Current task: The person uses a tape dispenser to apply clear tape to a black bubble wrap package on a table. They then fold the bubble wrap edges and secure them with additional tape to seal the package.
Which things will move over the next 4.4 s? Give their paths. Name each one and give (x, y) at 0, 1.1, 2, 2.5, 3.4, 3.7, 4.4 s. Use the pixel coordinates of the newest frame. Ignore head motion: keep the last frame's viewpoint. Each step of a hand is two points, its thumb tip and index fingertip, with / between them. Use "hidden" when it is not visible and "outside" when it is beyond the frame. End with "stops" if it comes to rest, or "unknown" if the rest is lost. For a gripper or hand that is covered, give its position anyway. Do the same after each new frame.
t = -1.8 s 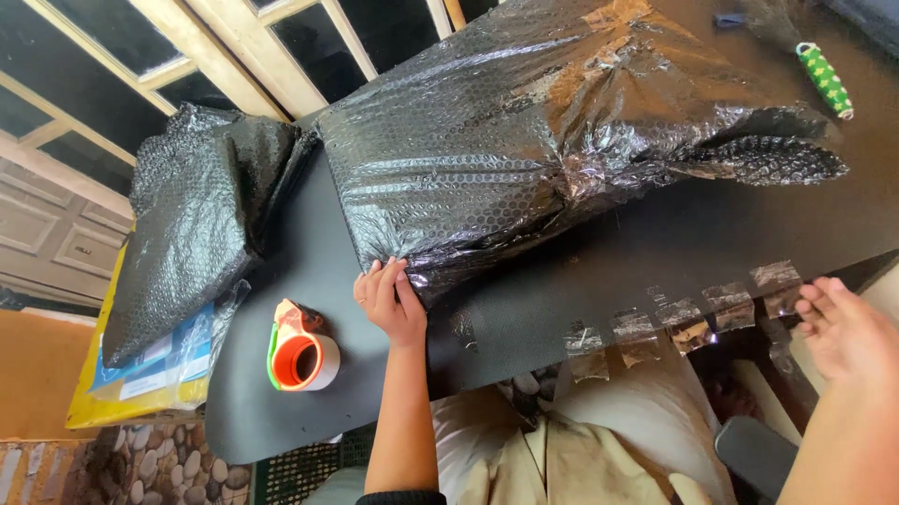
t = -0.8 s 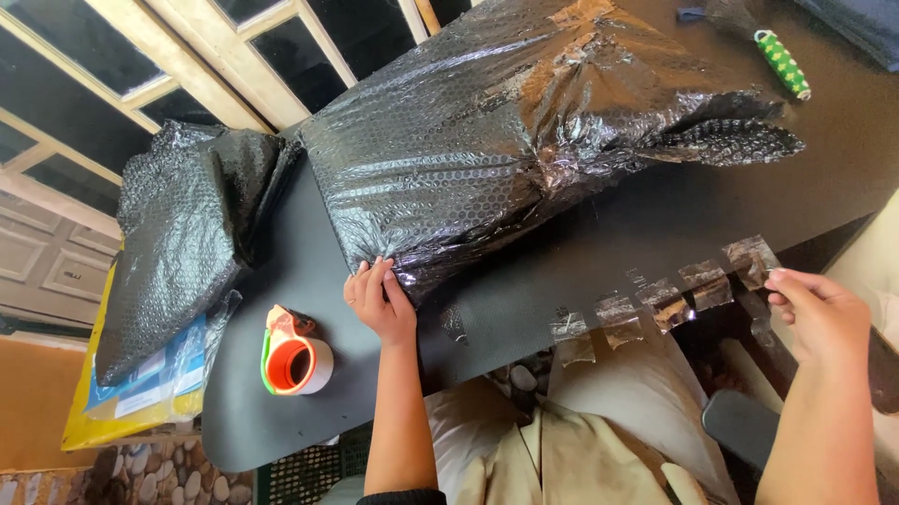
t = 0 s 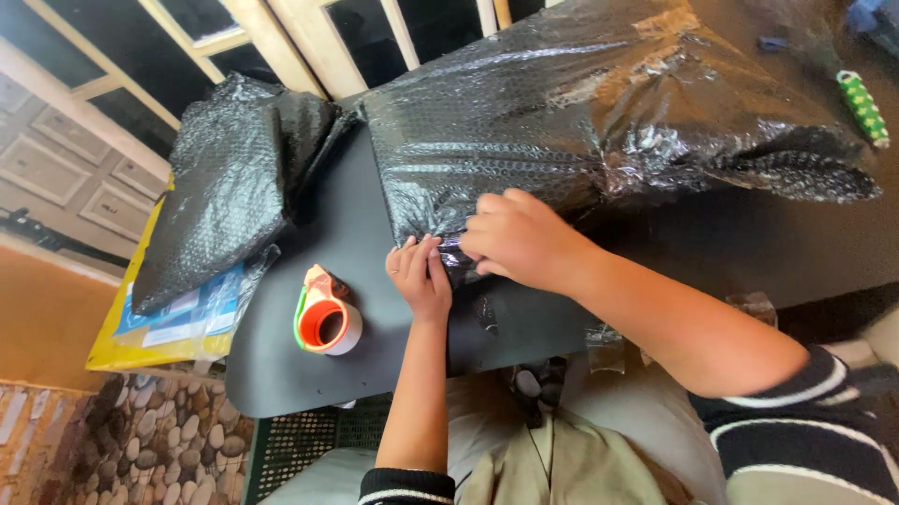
black bubble wrap package: (576, 126) (573, 120) (570, 138) (528, 163) (531, 149) stops
piece of clear tape: (452, 245) (446, 232) (428, 198) stops
left hand: (433, 248)/(439, 241) (430, 247)/(438, 239) (435, 262)/(403, 229) (515, 285)/(514, 243) (620, 285)/(616, 292) (626, 260)/(619, 264) (621, 282)/(636, 267)
right hand: (483, 268)/(487, 253) (464, 247)/(456, 218) (777, 165)/(803, 140) (756, 273)/(755, 280) (609, 322)/(614, 286) (628, 278)/(645, 261) (647, 244)/(663, 258)

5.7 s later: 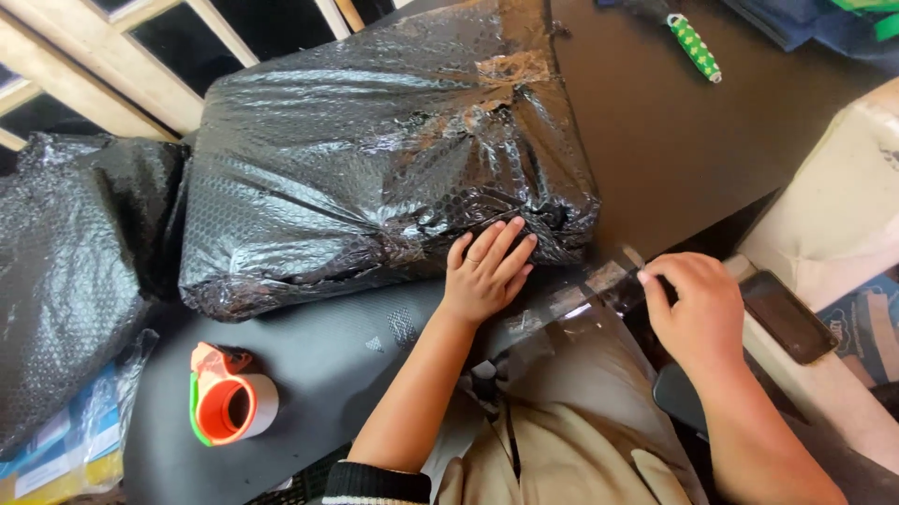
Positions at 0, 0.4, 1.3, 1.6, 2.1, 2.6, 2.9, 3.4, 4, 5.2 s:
black bubble wrap package: (393, 168) (382, 170) (387, 158) (390, 153) (401, 161) (387, 205) (372, 232) (378, 217) (468, 151) (440, 153)
piece of clear tape: (617, 276) (540, 244) (543, 214) (542, 213) (555, 218) hidden hidden hidden hidden hidden
left hand: (528, 265)/(533, 238) (525, 261)/(533, 236) (528, 267)/(539, 240) (527, 268)/(540, 239) (530, 284)/(541, 252) (417, 349)/(357, 342) (339, 434)/(283, 434) (430, 402)/(350, 366) (291, 306)/(238, 307) (335, 339)/(279, 312)
right hand: (649, 276)/(647, 280) (546, 264)/(556, 250) (540, 211)/(539, 170) (546, 218)/(533, 196) (604, 178)/(594, 142) (502, 338)/(523, 257) (540, 200)/(540, 165) (560, 148)/(563, 158) (422, 428)/(416, 374) (499, 233)/(498, 236)

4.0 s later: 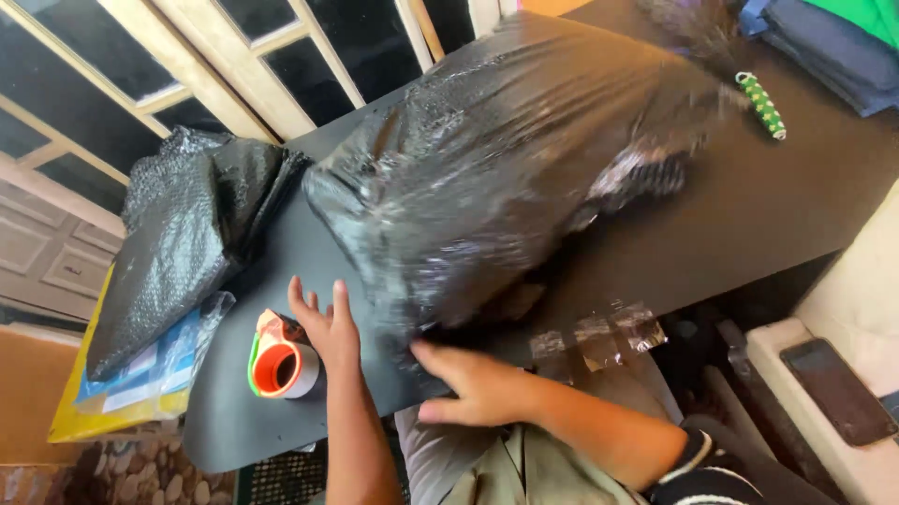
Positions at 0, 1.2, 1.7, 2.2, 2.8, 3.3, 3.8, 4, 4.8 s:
black bubble wrap package: (506, 175) (484, 175) (486, 177) (482, 173) (482, 179) (483, 177) (480, 172) (483, 174) (486, 176)
left hand: (338, 289)/(297, 283) (370, 325)/(328, 290) (489, 295)/(480, 259) (491, 289)/(481, 266) (478, 274)/(479, 266) (471, 260)/(475, 259) (477, 260)/(473, 256) (518, 293)/(502, 265) (485, 288)/(480, 251)
right hand: (426, 410)/(431, 365) (528, 254)/(527, 256) (525, 250)/(529, 250) (527, 282)/(524, 264) (514, 257)/(524, 265) (501, 236)/(511, 246) (502, 226)/(518, 243) (498, 231)/(515, 239) (553, 236)/(549, 231)

